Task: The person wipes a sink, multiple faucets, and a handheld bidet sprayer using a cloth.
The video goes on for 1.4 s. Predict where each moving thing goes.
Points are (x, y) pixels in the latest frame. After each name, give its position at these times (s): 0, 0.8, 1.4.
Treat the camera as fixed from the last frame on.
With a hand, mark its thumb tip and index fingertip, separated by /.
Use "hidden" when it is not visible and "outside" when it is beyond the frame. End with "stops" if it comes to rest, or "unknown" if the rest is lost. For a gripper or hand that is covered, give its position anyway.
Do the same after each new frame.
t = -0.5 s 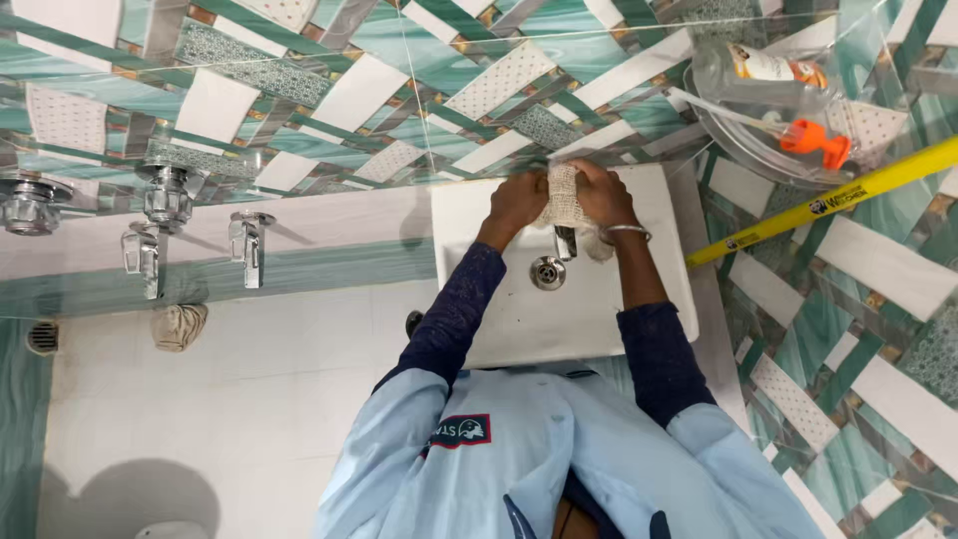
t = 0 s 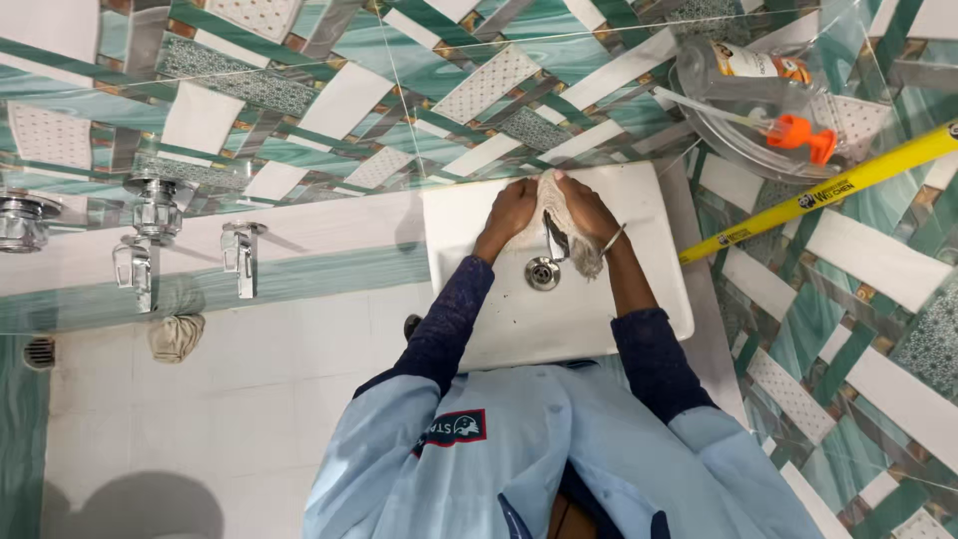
beige woven cloth: (566, 222) (551, 262) (461, 408)
left hand: (536, 179)/(536, 182) (543, 284)/(545, 257) (429, 416)/(411, 386)
right hand: (558, 175)/(555, 180) (567, 277)/(561, 242) (472, 393)/(459, 369)

